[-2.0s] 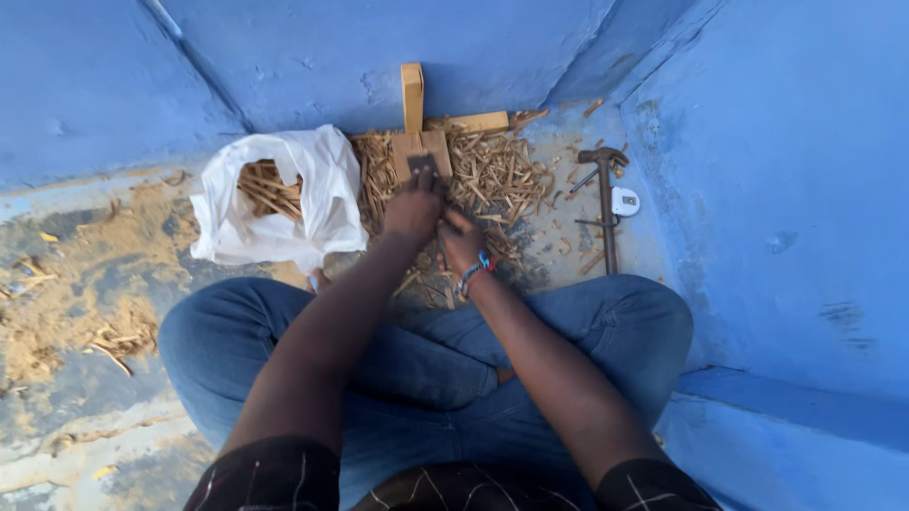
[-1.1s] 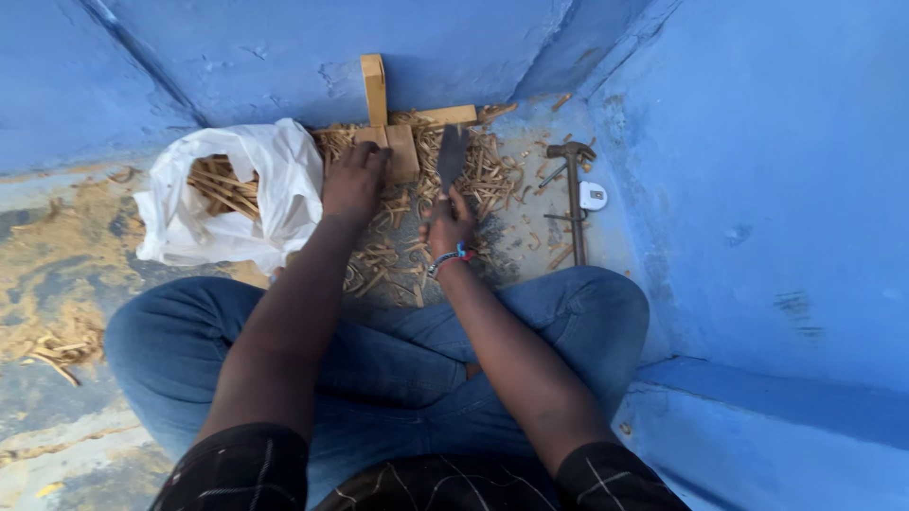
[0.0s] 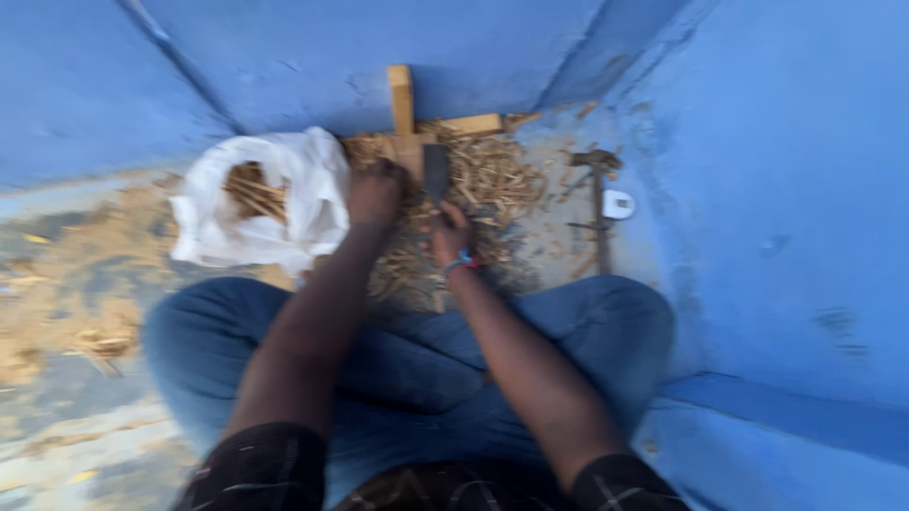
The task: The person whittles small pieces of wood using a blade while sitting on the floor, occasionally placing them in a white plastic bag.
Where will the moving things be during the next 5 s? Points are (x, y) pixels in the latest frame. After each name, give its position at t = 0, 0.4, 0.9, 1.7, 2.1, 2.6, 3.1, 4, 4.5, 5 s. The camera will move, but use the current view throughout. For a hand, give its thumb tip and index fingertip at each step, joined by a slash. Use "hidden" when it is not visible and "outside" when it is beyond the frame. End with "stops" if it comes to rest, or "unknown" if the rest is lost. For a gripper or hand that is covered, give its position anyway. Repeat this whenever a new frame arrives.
wide flat dark chisel blade: (436, 177) (431, 180) (428, 186) (439, 190) (432, 207) (420, 175) (443, 172) (426, 191) (429, 172) (446, 203)
left hand: (395, 185)/(396, 177) (399, 196)/(403, 186) (408, 192)/(406, 184) (416, 190)/(412, 198) (435, 212)/(450, 238) (428, 182)/(445, 206) (440, 193)/(451, 213) (432, 204)/(444, 228) (433, 189)/(443, 205) (449, 213)/(457, 226)
right hand: (433, 212)/(436, 202) (429, 216)/(431, 206) (430, 220)/(441, 200) (440, 226)/(447, 205) (441, 236)/(437, 220) (430, 204)/(429, 187) (446, 214)/(446, 194) (439, 225)/(434, 210) (438, 210)/(440, 191) (453, 233)/(451, 219)

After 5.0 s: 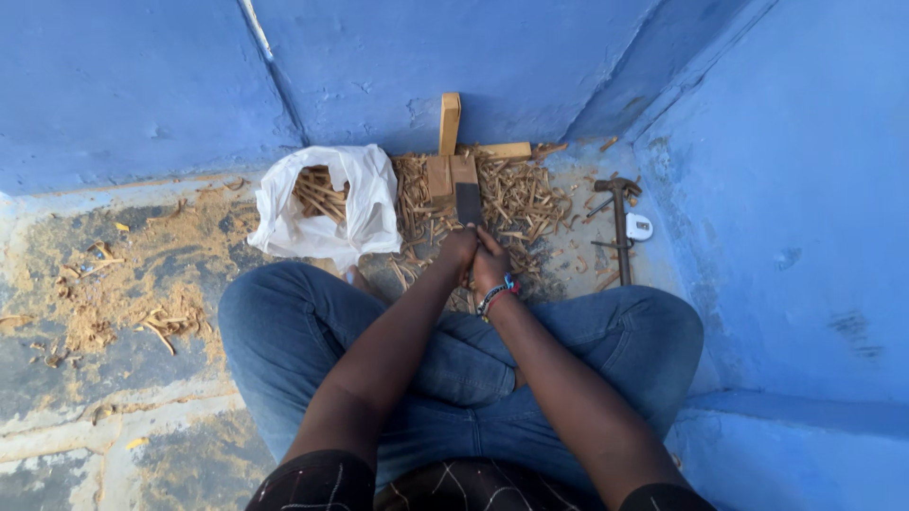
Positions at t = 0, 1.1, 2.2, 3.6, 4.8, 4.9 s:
wide flat dark chisel blade: (469, 209) (460, 183) (448, 186) (514, 179) (480, 201) (474, 199)
thin small wooden stick: (450, 173) hidden hidden (483, 168) (449, 168) (443, 163)
left hand: (471, 218)/(477, 231) (461, 202)/(465, 215) (461, 201)/(459, 217) (481, 186)/(481, 161) (447, 206)/(445, 191) (447, 205)/(445, 189)
right hand: (475, 236)/(473, 224) (465, 219)/(467, 205) (460, 223)/(458, 212) (508, 206)/(516, 195) (474, 224)/(481, 213) (471, 228)/(479, 214)

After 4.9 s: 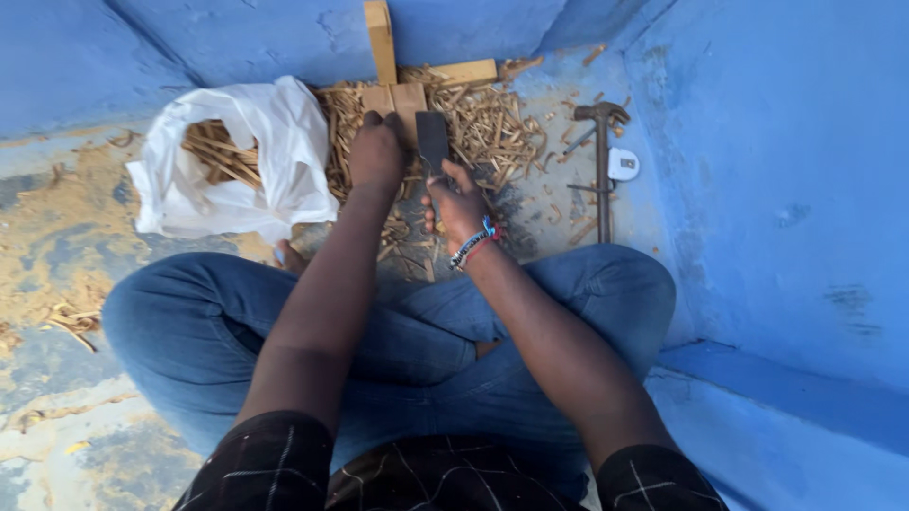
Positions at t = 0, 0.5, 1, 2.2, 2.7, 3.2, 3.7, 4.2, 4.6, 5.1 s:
left hand: (402, 152)/(398, 133) (413, 164)/(405, 115) (417, 162)/(412, 125) (393, 129)/(387, 98) (392, 118)/(392, 103) (400, 131)/(398, 117) (419, 145)/(400, 123) (407, 134)/(386, 105) (415, 153)/(396, 116) (417, 158)/(391, 114)
right hand: (429, 184)/(440, 163) (426, 195)/(438, 169) (422, 197)/(427, 175) (425, 181)/(430, 158) (436, 163)/(434, 147) (439, 161)/(440, 140) (452, 167)/(454, 146) (445, 166)/(446, 144) (446, 182)/(449, 161) (439, 181)/(444, 160)

